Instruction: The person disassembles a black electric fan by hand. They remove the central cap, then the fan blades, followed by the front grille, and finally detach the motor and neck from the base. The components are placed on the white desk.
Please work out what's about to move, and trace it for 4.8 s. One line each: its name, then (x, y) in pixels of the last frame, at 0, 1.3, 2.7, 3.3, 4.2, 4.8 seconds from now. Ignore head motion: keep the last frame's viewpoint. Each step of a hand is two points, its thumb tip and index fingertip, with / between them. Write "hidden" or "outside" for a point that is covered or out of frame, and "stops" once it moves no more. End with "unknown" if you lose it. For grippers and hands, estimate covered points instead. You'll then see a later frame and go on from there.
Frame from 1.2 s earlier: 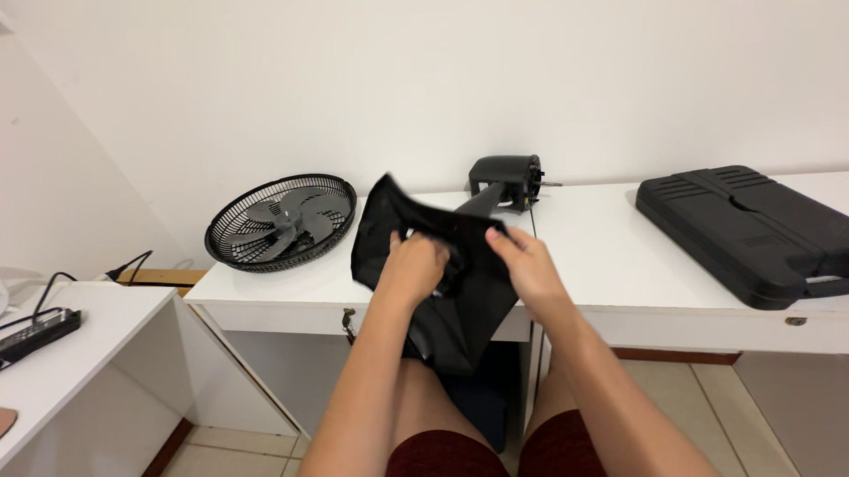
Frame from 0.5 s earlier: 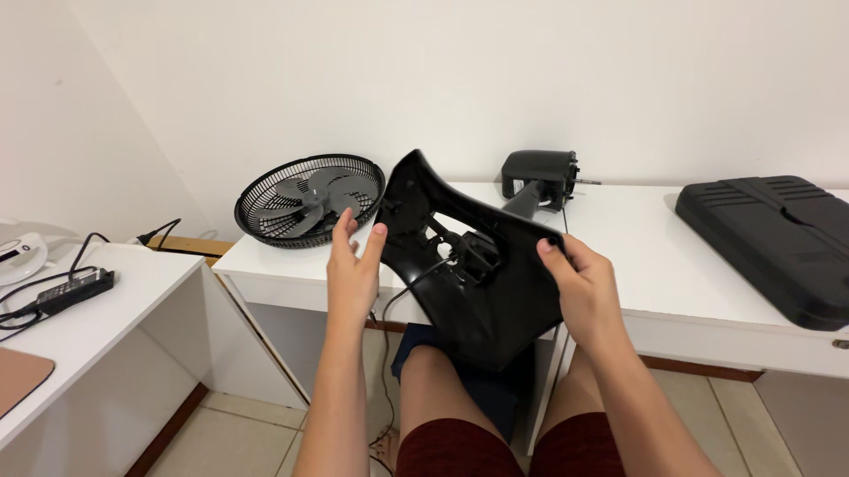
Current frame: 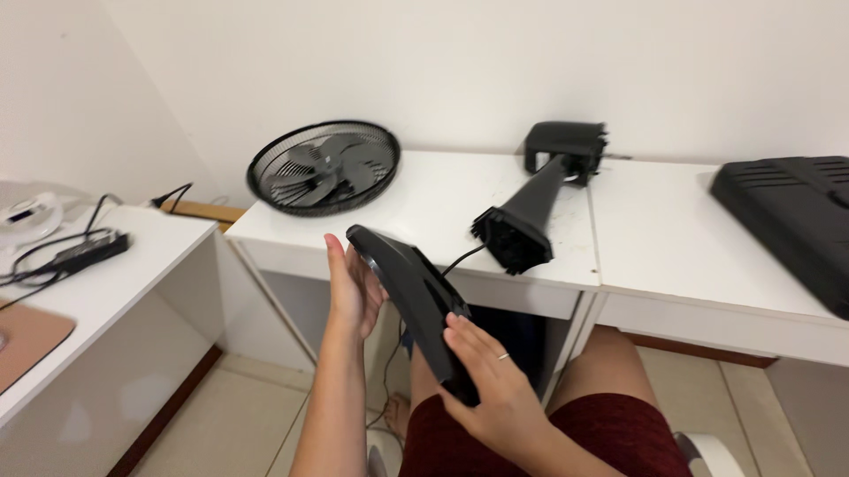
black plastic fan base: (414, 307) (367, 307) (318, 318) (303, 245) (303, 319) (315, 303)
black fan power cord: (460, 260) (455, 148) (377, 83) (326, 87) outside outside
left hand: (328, 236)/(378, 226) (321, 279)/(346, 249) (354, 230)/(338, 227) (271, 125)/(283, 149) (310, 240)/(309, 220) (325, 221)/(315, 218)
right hand: (442, 386)/(451, 330) (495, 141)/(504, 117) (400, 83)/(411, 99) (376, 105)/(369, 119) outside outside

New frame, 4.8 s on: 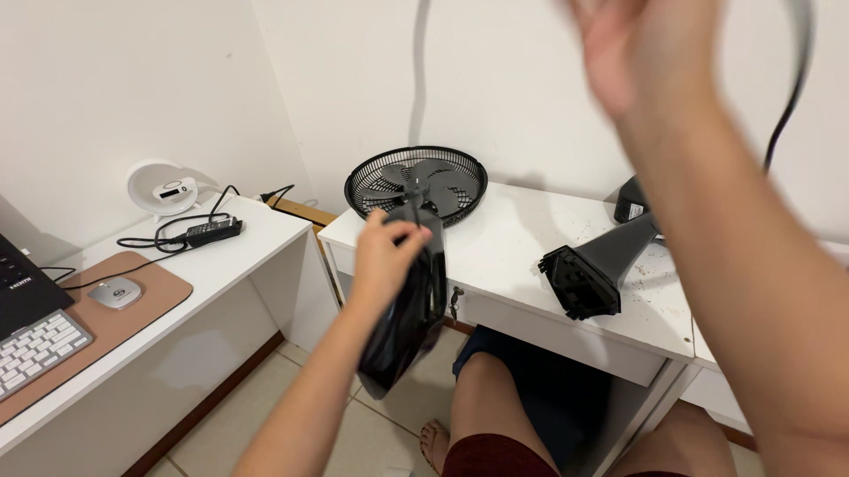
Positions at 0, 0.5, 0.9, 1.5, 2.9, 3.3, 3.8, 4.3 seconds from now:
black plastic fan base: (405, 307) (403, 281) (398, 279) (435, 197) (471, 199) (468, 189) (423, 180) (442, 165)
black fan power cord: (800, 73) (419, 56) (632, 77) (800, 232) (523, 155) (558, 155) (558, 160) (578, 152)
left hand: (428, 236)/(417, 231) (412, 190)/(408, 183) (335, 211)/(335, 191) (373, 155)/(370, 138) (479, 224)/(466, 197) (477, 225)/(463, 193) (439, 193)/(417, 173) (541, 152)/(530, 132)
right hand: outside (432, 225)/(441, 236) (604, 75)/(585, 90) outside/(809, 162) (507, 151)/(500, 157) (547, 147)/(537, 152) (545, 150)/(533, 156) (563, 131)/(555, 123)

